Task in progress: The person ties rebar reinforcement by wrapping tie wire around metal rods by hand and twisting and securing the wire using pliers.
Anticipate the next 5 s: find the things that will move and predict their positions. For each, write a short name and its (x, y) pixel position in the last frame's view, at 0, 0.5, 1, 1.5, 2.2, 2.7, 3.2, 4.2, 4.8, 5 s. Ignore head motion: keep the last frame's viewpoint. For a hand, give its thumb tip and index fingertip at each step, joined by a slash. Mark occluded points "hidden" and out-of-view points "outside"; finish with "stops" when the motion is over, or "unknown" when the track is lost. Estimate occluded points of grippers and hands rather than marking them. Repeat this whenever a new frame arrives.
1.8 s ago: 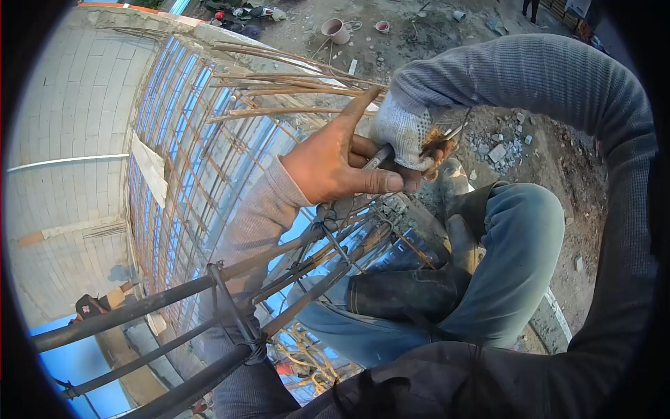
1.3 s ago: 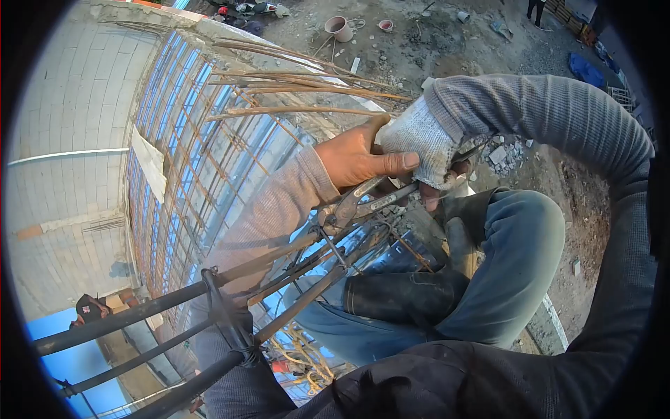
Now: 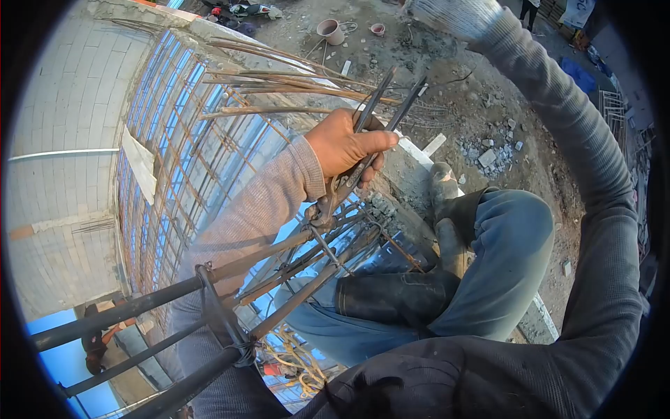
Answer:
long-handled steel pliers: (356, 166) (359, 177) (362, 180) (364, 178) (361, 193) (365, 194) (368, 168) (375, 338) (352, 328) (342, 343)
thin tie wire: (445, 80) (386, 92) hidden hidden hidden hidden hidden hidden (327, 362) (308, 375)
left hand: (400, 139)/(383, 148) (409, 144)/(399, 159) (415, 162)/(406, 167) (411, 140)/(400, 153) (439, 164)/(422, 170) (415, 144)/(406, 159) (402, 156)/(407, 127) (345, 374)/(347, 344) (330, 360)/(329, 355) (311, 372)/(307, 369)
right hand: (414, 31)/(415, 24) (402, 131)/(390, 115) (427, 165)/(397, 157) (433, 163)/(415, 146) (404, 123)/(392, 114) (452, 190)/(435, 177) (426, 129)/(410, 108) (382, 380)/(387, 374) (360, 376)/(352, 356) (340, 393)/(323, 377)

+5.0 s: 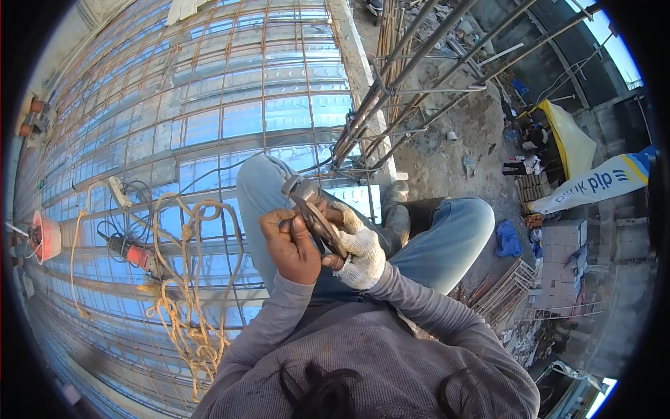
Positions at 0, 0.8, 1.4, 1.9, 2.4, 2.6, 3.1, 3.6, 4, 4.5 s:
long-handled steel pliers: (317, 222) (374, 194) (274, 206) (287, 224) stops
thin tie wire: (287, 223) (209, 246) (206, 265) (265, 145) (382, 212) (404, 230) (503, 269) (427, 154) (381, 139) (386, 133)
left hand: (298, 218)/(293, 214) (207, 241)/(206, 236) (199, 265)/(195, 259) (279, 155)/(273, 147) (383, 190)/(396, 191) (359, 176)/(375, 185) (485, 229)/(487, 234) (421, 185)/(422, 176) (362, 155)/(362, 144) (367, 154)/(369, 141)
right hand: (320, 259)/(319, 225) (357, 264)/(345, 228) (299, 235)/(301, 220) (398, 286)/(379, 289) (520, 273)/(523, 259) (491, 269)/(496, 250) (527, 235)/(526, 221) (440, 151)/(434, 147) (404, 151)/(399, 148) (406, 155)/(400, 151)

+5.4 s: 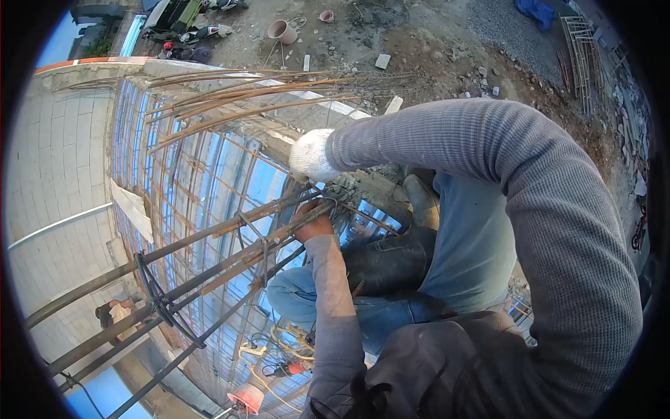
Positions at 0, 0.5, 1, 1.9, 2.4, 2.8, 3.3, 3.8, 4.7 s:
thin tie wire: (308, 189) (307, 183) (299, 176) (302, 176) (302, 181) (303, 175) hidden hidden (310, 191)
left hand: (325, 200)/(317, 197) (316, 197)/(321, 195) (319, 192)/(322, 194) (320, 196)/(314, 195) (319, 197)/(317, 194) (318, 198)/(316, 194) (323, 195)/(322, 189) (306, 197)/(300, 191) (319, 206)/(318, 196)
right hand: (320, 176)/(313, 177) (328, 171)/(319, 177) (335, 184)/(322, 179) (326, 192)/(323, 186) (329, 185)/(324, 180) (328, 196)/(328, 189) (320, 188)/(319, 182) (317, 183)/(318, 177) (368, 340)/(341, 343)

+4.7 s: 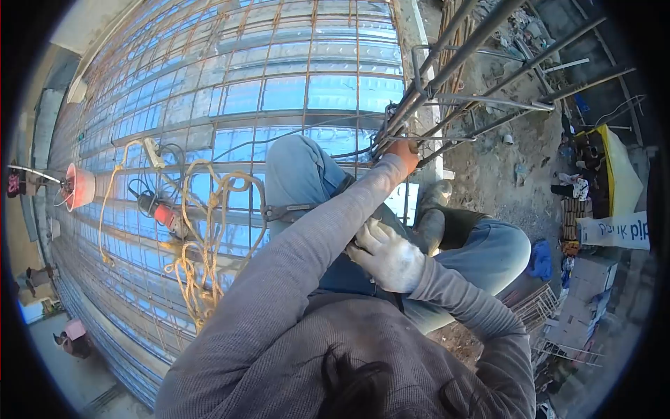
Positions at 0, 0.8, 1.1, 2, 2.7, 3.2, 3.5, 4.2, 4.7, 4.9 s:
long-handled steel pliers: (301, 213) (395, 228) (469, 156) (445, 145) (438, 158) (444, 161) (444, 166) (450, 163) (449, 164) (453, 160)
thin tie wire: (417, 141) (420, 153) (422, 151) (423, 148) (424, 140) (433, 135) (428, 130) (423, 142) (424, 140) (430, 137)
left hand: (412, 154)/(415, 150) (407, 156)/(413, 148) (406, 156)/(413, 150) (408, 156)/(408, 155) (435, 204)/(436, 188) (426, 134)/(438, 144) (433, 137)/(439, 145) (429, 139)/(437, 142) (434, 131)/(443, 137) (429, 136)/(439, 143)
right hand: (370, 267)/(350, 245) (447, 235)/(449, 226) (508, 181)/(507, 170) (485, 152)/(477, 136) (464, 179)/(472, 178) (476, 178)/(478, 162) (476, 170)/(481, 187) (484, 177)/(483, 175) (487, 186)/(483, 186) (493, 174)/(494, 165)

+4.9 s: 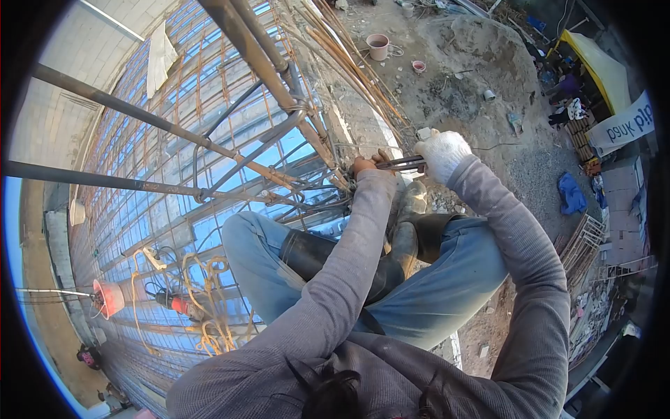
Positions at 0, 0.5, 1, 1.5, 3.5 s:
long-handled steel pliers: (398, 164) (399, 171) (401, 171) (399, 174) (398, 182)
left hand: (355, 157)/(368, 159) (353, 157)/(366, 165) (357, 157)/(369, 158) (361, 152)/(377, 156) (373, 163)/(382, 168)
right hand: (430, 168)/(429, 156) (434, 193)/(430, 190) (425, 176)/(431, 171) (426, 194)/(431, 191) (414, 196)/(423, 195)

